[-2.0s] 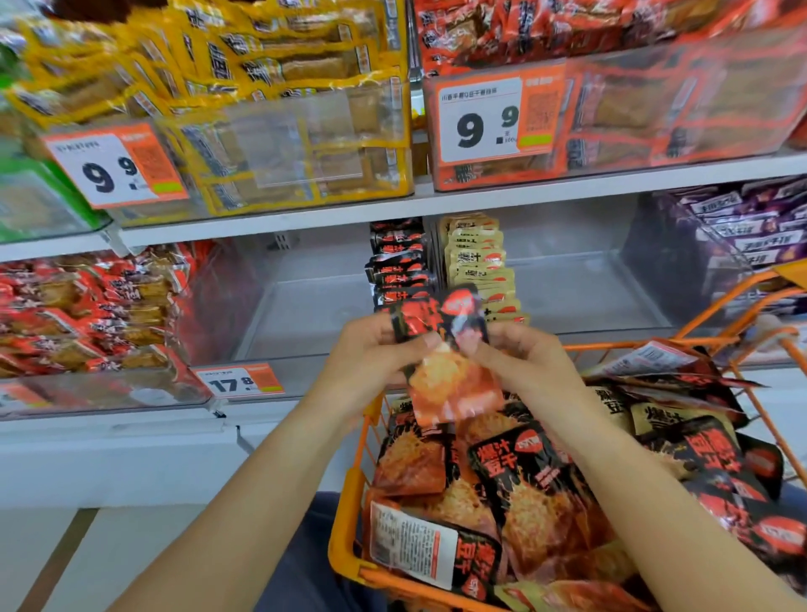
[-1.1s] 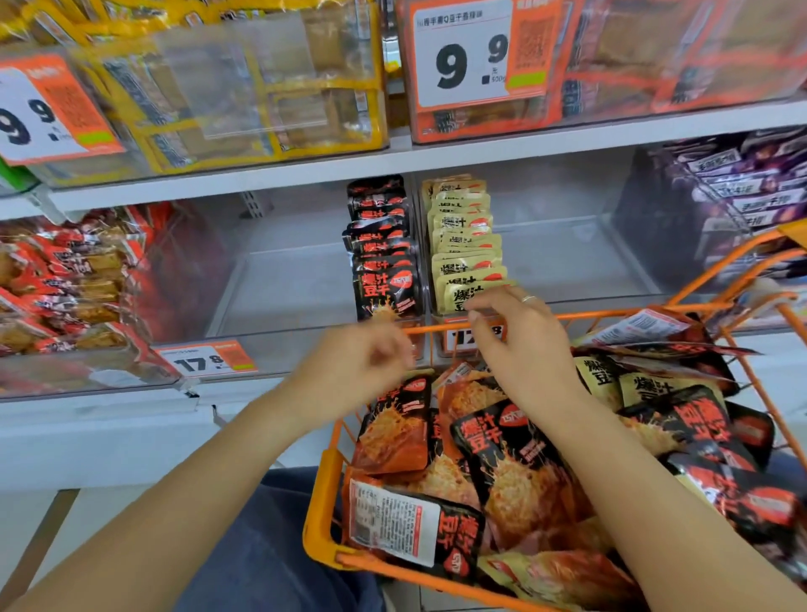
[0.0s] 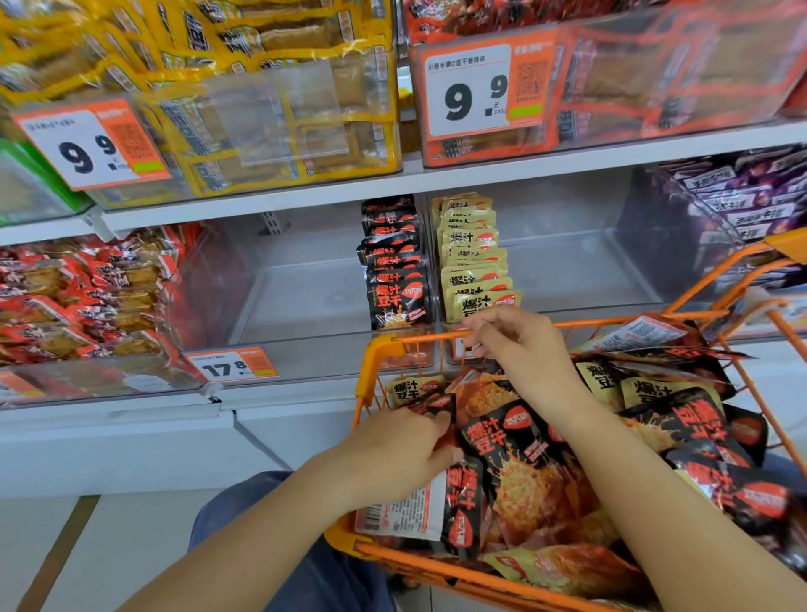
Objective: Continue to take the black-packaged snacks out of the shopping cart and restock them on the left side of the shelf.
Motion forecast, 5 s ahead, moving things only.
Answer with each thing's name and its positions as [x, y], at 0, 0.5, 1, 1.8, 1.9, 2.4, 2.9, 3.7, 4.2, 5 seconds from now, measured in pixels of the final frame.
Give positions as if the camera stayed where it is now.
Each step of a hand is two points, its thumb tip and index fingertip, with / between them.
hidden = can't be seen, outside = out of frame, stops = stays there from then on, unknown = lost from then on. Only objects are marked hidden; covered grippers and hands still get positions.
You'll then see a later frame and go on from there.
black snack packet: [431, 414] [465, 323] [363, 267] [394, 312] [394, 312] [394, 312] [394, 312] hidden hidden hidden
black snack packet: [453, 464] [453, 464] [453, 464] [430, 422] [425, 406] [435, 410] [454, 354] [397, 319] [394, 318] hidden
black snack packet: [422, 507] [422, 507] [422, 507] [422, 507] [422, 507] [422, 507] [422, 507] [422, 507] [424, 507] [451, 336]
left hand: [461, 439]/[450, 403] [489, 390]/[489, 326] [353, 262]/[350, 246] [462, 435]/[415, 432] [442, 429]/[416, 433] [451, 433]/[427, 401] [475, 386]/[472, 344] [388, 320]/[379, 304] [434, 518]/[453, 444] [420, 318]/[413, 289]
right hand: [481, 323]/[461, 324] [468, 298]/[455, 318] [492, 290]/[473, 309] [462, 338]/[452, 353] [467, 338]/[455, 353] [460, 341]/[454, 353] [477, 320]/[469, 326] [492, 305]/[473, 311] [482, 316]/[464, 322] [450, 325]/[444, 332]

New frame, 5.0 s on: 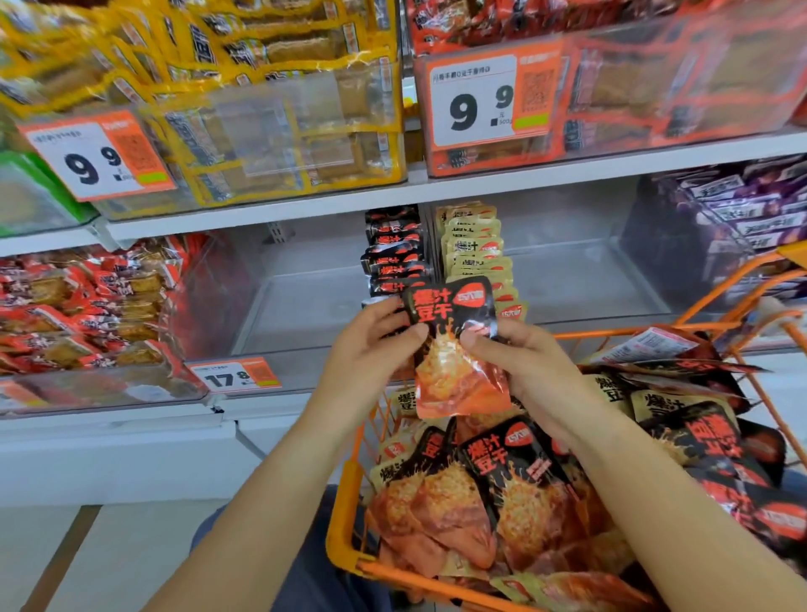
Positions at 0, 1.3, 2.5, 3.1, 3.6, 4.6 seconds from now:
black snack packet: [456, 348] [402, 319] [402, 319] hidden hidden hidden
black snack packet: [520, 492] [520, 492] [470, 407] [368, 285] [397, 327] [399, 326]
black snack packet: hidden hidden hidden [511, 421] [511, 421] [482, 410]
left hand: [425, 329]/[418, 300] [372, 244]/[354, 287] [425, 339]/[444, 340] [358, 288]/[357, 270] [383, 319]/[381, 295] [462, 364]/[464, 337]
right hand: [455, 337]/[449, 343] [488, 312]/[470, 315] [467, 365]/[472, 366] [478, 311]/[471, 311] [470, 328]/[463, 330] [477, 402]/[480, 386]

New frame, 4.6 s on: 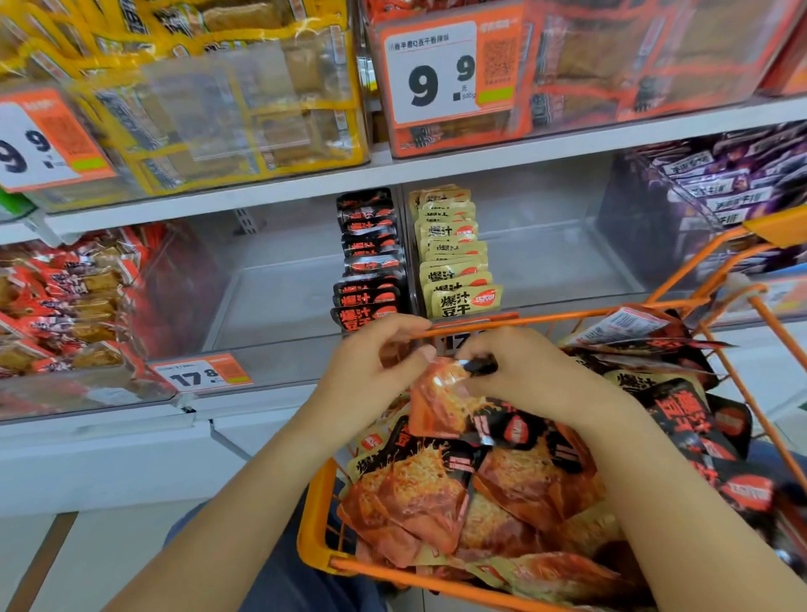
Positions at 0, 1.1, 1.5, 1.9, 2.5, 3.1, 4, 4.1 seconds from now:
black snack packet: [454, 399] [457, 311] [462, 315] [435, 327] [371, 311] [369, 317] stops
black snack packet: [429, 486] [429, 486] [429, 486] [429, 486] [429, 486] [419, 484] [253, 278] [271, 264]
left hand: [434, 352]/[436, 324] [407, 346]/[374, 355] [424, 348]/[387, 358] [428, 321]/[415, 269] [355, 314]/[346, 257] [385, 337]/[395, 329] [268, 282]/[258, 275] [285, 272]/[278, 263]
right hand: [451, 390]/[454, 373] [487, 284]/[487, 281] [489, 285]/[489, 282] [458, 299]/[455, 289] [469, 291]/[461, 295] [426, 457]/[443, 423] [380, 259]/[399, 215] [384, 264]/[401, 218]

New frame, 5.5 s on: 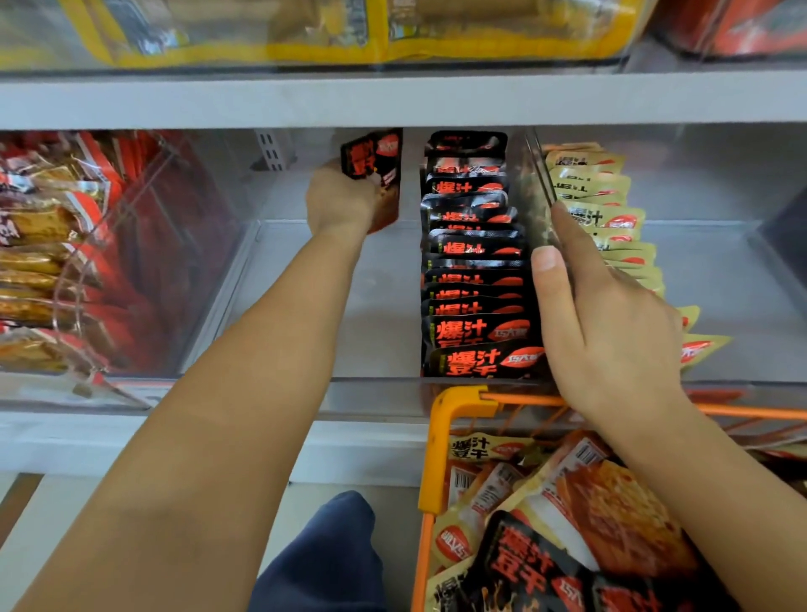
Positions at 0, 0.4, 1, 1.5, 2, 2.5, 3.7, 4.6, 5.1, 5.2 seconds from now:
black snack packet: [375, 177] [387, 184] [429, 198] [429, 198] [429, 198] [429, 198] hidden hidden hidden hidden
black snack packet: [523, 580] [523, 580] [523, 580] outside outside [368, 226] [477, 231] stops
black snack packet: outside outside outside outside outside outside outside [613, 573] [329, 255] [351, 233]
left hand: [371, 172]/[363, 176] [373, 192]/[347, 188] [418, 212]/[419, 178] [541, 497]/[570, 460] [592, 557]/[602, 554] [358, 217]/[344, 227] [471, 231]/[476, 196] [592, 506]/[578, 463] [325, 239]/[311, 257] [342, 223]/[327, 231]
right hand: [553, 245]/[559, 202] [551, 249]/[559, 199] [648, 234]/[606, 199] outside/[540, 534] [649, 465]/[641, 456] [561, 270]/[568, 216] [559, 277]/[564, 212] [642, 462]/[693, 526] [540, 276]/[568, 220] [551, 284]/[571, 233]

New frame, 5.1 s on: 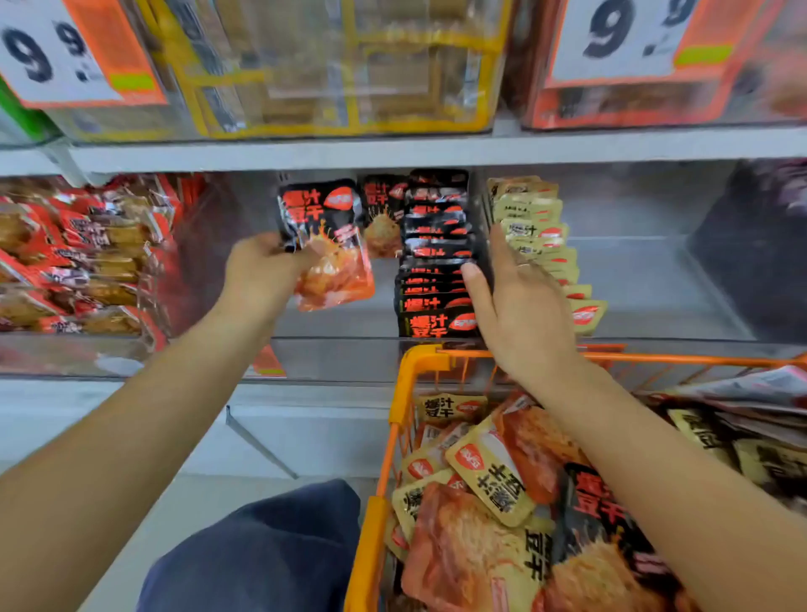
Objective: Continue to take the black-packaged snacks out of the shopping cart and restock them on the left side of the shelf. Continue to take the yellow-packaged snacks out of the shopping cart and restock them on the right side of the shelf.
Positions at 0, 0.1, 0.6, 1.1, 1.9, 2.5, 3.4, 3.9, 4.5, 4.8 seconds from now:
black snack packet: [327, 244] [342, 235] [375, 217] [382, 214] [382, 223] [382, 223] [382, 223] [382, 223] [382, 223] hidden
black snack packet: hidden hidden hidden hidden hidden hidden [593, 433] [532, 474] [314, 235] [365, 223]
yellow snack packet: [507, 457] [507, 457] [507, 457] [507, 457] [507, 457] [504, 460] [479, 445] [465, 436] stops
left hand: [327, 244]/[316, 255] [340, 235]/[329, 240] [363, 236]/[345, 226] [363, 235]/[352, 223] [357, 208]/[341, 196] [455, 459]/[466, 451] [544, 447]/[530, 366] [435, 398]/[487, 403] [311, 246]/[300, 243] [354, 219]/[347, 217]
right hand: [468, 263]/[496, 229] [476, 268]/[498, 237] [476, 269]/[499, 235] [479, 268]/[504, 233] [479, 265]/[500, 234] [500, 485]/[503, 411] [628, 331]/[587, 375] [528, 410]/[484, 422] [471, 283]/[495, 245] [476, 283]/[499, 245]

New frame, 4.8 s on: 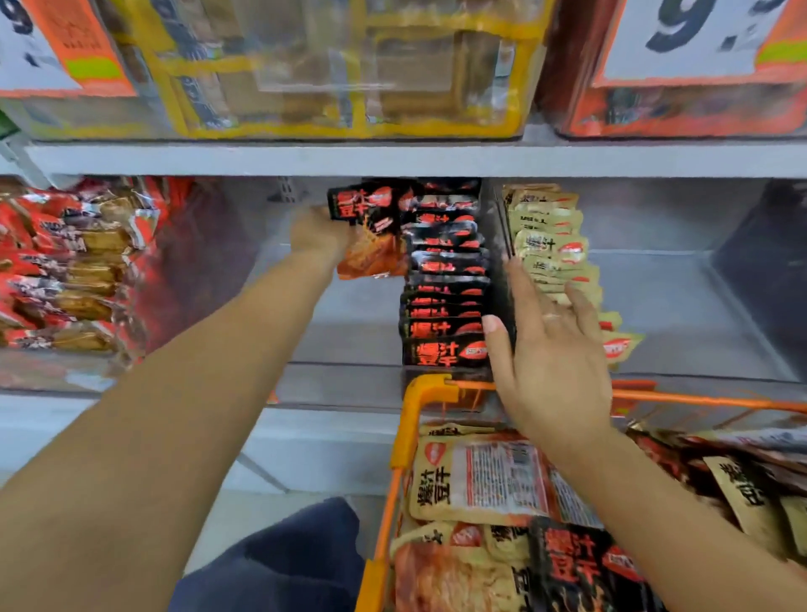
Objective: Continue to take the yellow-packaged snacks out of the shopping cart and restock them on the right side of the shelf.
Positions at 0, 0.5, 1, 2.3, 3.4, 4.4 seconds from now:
black snack packet: [368, 230] [384, 234] [384, 242] [384, 242] hidden hidden
black snack packet: [590, 574] [590, 574] [590, 574] [329, 254] [385, 240] [407, 258]
left hand: [357, 225]/[349, 222] [388, 262]/[350, 227] [462, 339]/[454, 276] [328, 246]/[320, 249] [379, 256]/[355, 226] [493, 317]/[466, 236]
right hand: [493, 307]/[519, 262] [498, 308]/[524, 262] [573, 323]/[561, 273] [513, 296]/[529, 273] [511, 295]/[530, 273] [558, 311]/[546, 271]

